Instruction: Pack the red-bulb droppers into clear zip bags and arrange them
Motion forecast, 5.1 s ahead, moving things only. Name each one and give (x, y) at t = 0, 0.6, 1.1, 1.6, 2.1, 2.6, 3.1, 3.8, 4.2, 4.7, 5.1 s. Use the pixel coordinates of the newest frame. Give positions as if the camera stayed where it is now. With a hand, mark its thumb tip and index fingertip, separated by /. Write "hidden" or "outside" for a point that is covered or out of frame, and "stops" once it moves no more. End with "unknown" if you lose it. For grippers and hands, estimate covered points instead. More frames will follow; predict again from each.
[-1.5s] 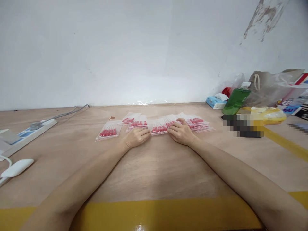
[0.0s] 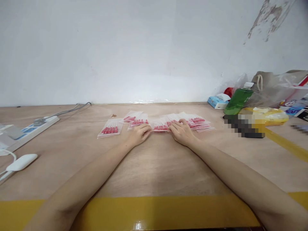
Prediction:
zip bag of red-bulb droppers: (160, 126) (142, 121) (112, 124) stops
zip bag of red-bulb droppers: (130, 117) (130, 117) (130, 117) (131, 115) (160, 122) (159, 124) stops
left hand: (152, 131)/(153, 129) (134, 123)/(140, 119) (105, 128)/(108, 127) (129, 113)/(129, 114) (164, 132)/(166, 127) (152, 132)/(153, 132) (151, 130)/(151, 130) (153, 131)/(154, 132) (152, 131)/(153, 133) (151, 130)/(152, 131) (154, 130)/(159, 127)
right hand: (170, 128)/(171, 131) (167, 136)/(167, 132) (167, 136)/(167, 133) (167, 135)/(167, 133) (169, 129)/(167, 127) (168, 128)/(168, 130) (171, 127)/(169, 129) (159, 130)/(158, 131) (159, 129)/(160, 132) (170, 126)/(171, 129) (166, 131)/(168, 131)

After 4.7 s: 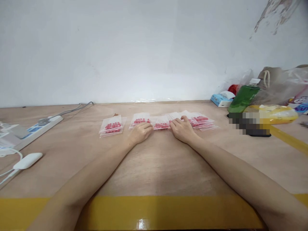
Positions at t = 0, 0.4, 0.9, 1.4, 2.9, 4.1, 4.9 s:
zip bag of red-bulb droppers: (161, 123) (160, 124) (123, 118) (118, 122) stops
zip bag of red-bulb droppers: (141, 119) (141, 119) (141, 119) (141, 120) (157, 124) (157, 123) (155, 122)
left hand: (152, 129)/(154, 130) (155, 129)/(161, 126) (119, 122)/(125, 119) (141, 126)/(142, 119) (151, 130)/(153, 130) (152, 130)/(154, 131) (154, 127)/(157, 124)
right hand: (172, 125)/(172, 128) (168, 130)/(170, 130) (168, 131)/(170, 127) (168, 131)/(171, 130) (170, 126)/(170, 129) (163, 127)/(163, 129) (167, 128)/(168, 128)

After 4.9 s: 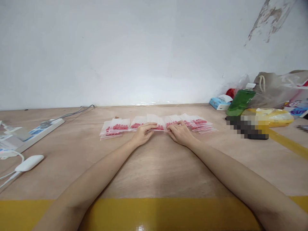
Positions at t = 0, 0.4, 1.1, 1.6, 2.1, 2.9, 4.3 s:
zip bag of red-bulb droppers: (156, 125) (124, 124) stops
zip bag of red-bulb droppers: (138, 123) (138, 123) (141, 124) (156, 125) stops
left hand: (155, 130)/(158, 127) (123, 126)/(124, 124) (140, 129)/(143, 129) (154, 132)/(154, 131) (151, 132)/(151, 133) (154, 134)/(155, 134) (154, 133)/(154, 134)
right hand: (167, 131)/(169, 131) (168, 130)/(169, 131) (168, 130)/(169, 131) (167, 129)/(165, 130) (169, 129)/(167, 131) (158, 132)/(158, 134) (160, 130)/(161, 133)

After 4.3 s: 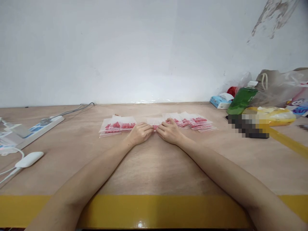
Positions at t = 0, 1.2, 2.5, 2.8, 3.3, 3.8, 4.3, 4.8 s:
zip bag of red-bulb droppers: (155, 124) (138, 122) (132, 123) (132, 123) (132, 123) (132, 123) (132, 123) hidden
zip bag of red-bulb droppers: (172, 119) (171, 121) (161, 124) (161, 124) (159, 124) (160, 124) (158, 125) (138, 123)
left hand: (153, 130)/(153, 132) (135, 124)/(139, 125) (156, 131)/(156, 131) (155, 130)/(154, 132) (155, 130)/(154, 132) (153, 130)/(151, 132) (153, 129)/(158, 126) (135, 130)/(138, 124)
right hand: (159, 128)/(161, 131) (176, 125)/(174, 120) (172, 127)/(172, 129) (170, 129)/(170, 129) (159, 128)/(160, 131) (173, 126)/(172, 129) (169, 134)/(168, 127) (181, 124)/(175, 123)

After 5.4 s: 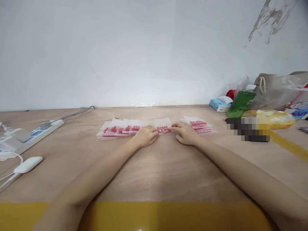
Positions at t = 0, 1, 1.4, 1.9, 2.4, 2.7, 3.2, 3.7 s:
zip bag of red-bulb droppers: (163, 126) (164, 128) (162, 128) (161, 127) (161, 129) (160, 127) (147, 127) (144, 127)
zip bag of red-bulb droppers: (193, 123) (193, 123) (193, 123) (193, 123) (193, 123) (191, 124) (190, 124) (169, 129)
left hand: (159, 135)/(158, 135) (158, 133)/(158, 135) (157, 133)/(157, 135) (156, 134)/(156, 135) (154, 134)/(154, 135) (153, 131)/(155, 131) (145, 133)/(147, 125) (154, 132)/(151, 132)
right hand: (177, 135)/(168, 129) (171, 134)/(170, 133) (160, 132)/(160, 135) (172, 131)/(173, 134) (185, 129)/(188, 129) (190, 130)/(191, 122) (191, 127)/(186, 123) (168, 135)/(163, 132)

